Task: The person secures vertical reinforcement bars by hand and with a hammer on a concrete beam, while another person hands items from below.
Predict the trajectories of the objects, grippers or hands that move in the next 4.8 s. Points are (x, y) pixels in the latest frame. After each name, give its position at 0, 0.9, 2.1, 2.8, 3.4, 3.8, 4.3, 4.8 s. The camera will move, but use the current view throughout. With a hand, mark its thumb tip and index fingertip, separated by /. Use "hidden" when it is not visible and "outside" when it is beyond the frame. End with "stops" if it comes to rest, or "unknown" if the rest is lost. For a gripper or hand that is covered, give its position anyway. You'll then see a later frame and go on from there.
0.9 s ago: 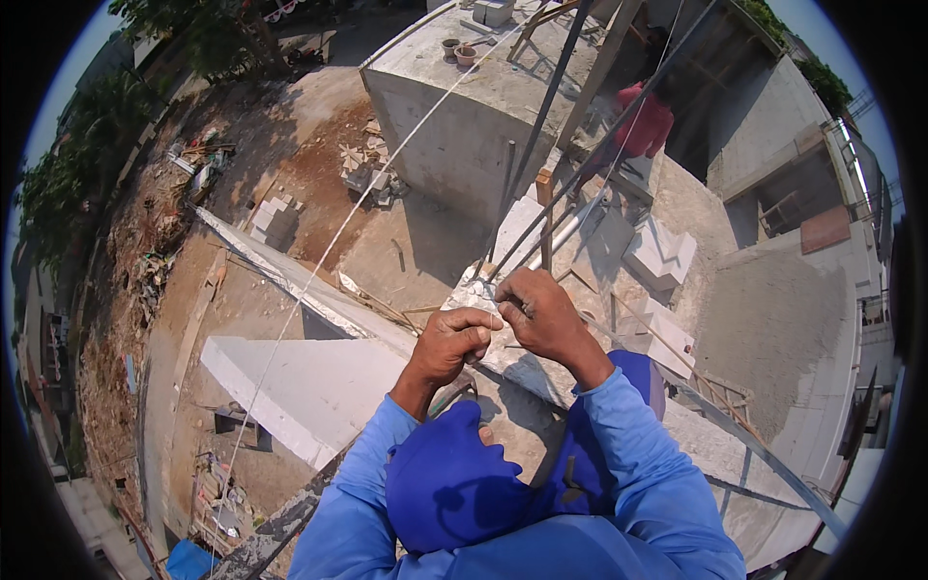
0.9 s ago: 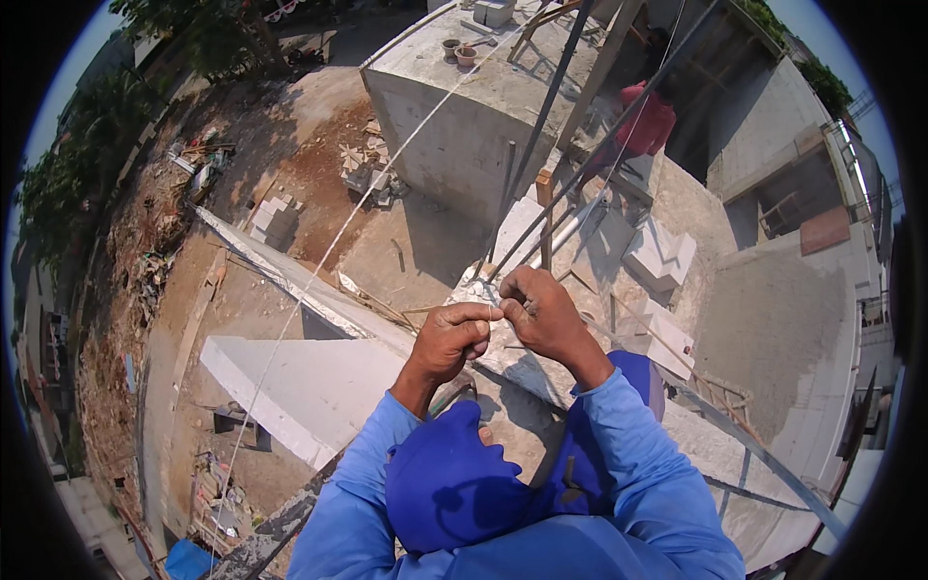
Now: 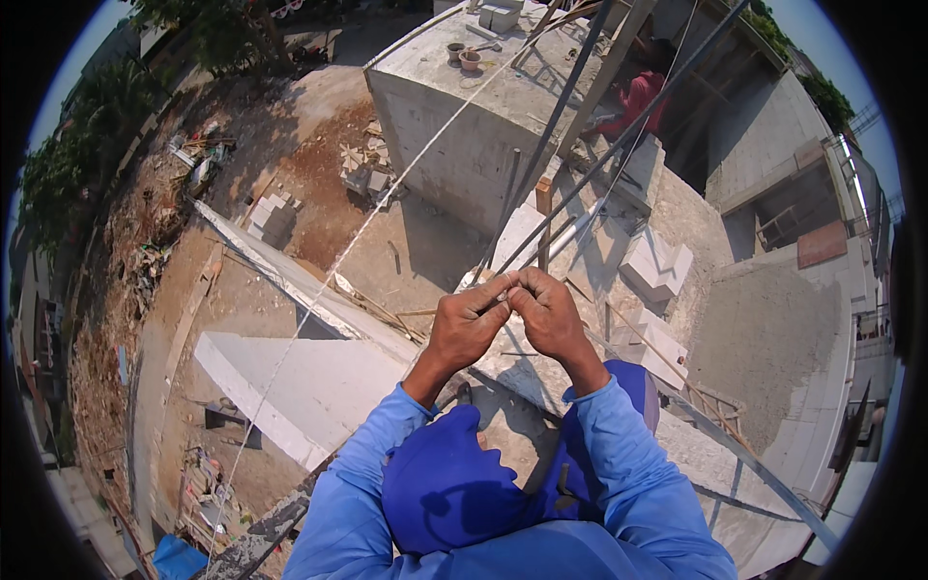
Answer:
thin white string: (509, 291) (515, 293) (509, 299) (469, 310) (464, 323) (462, 325) (492, 337) (481, 333)
left hand: (508, 306)/(510, 276) (509, 302)/(507, 293) (510, 307)/(502, 303) (462, 318)/(465, 318) (453, 314)/(456, 315) (457, 325)/(457, 325) (485, 351)/(485, 354) (469, 354)/(470, 354)
right hand: (513, 291)/(508, 291) (517, 291)/(515, 303) (510, 291)/(513, 293) (467, 315)/(473, 303) (469, 334)/(468, 310) (474, 329)/(476, 323) (505, 341)/(505, 344) (499, 338)/(498, 341)

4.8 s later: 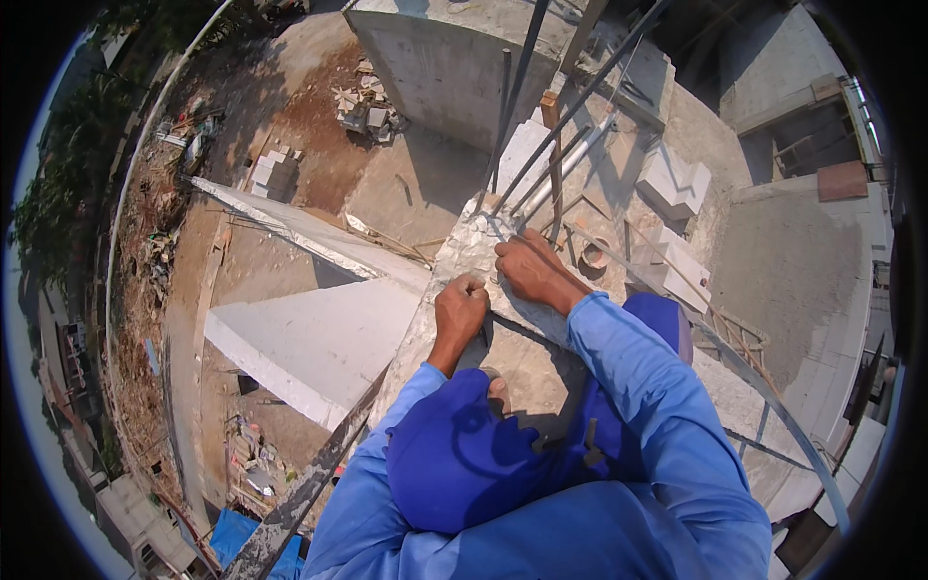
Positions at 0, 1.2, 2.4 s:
left hand: (480, 292)/(481, 290) (480, 281)/(482, 272) (489, 268)/(488, 270)
right hand: (511, 271)/(511, 274) (506, 253)/(500, 247) (508, 246)/(504, 244)

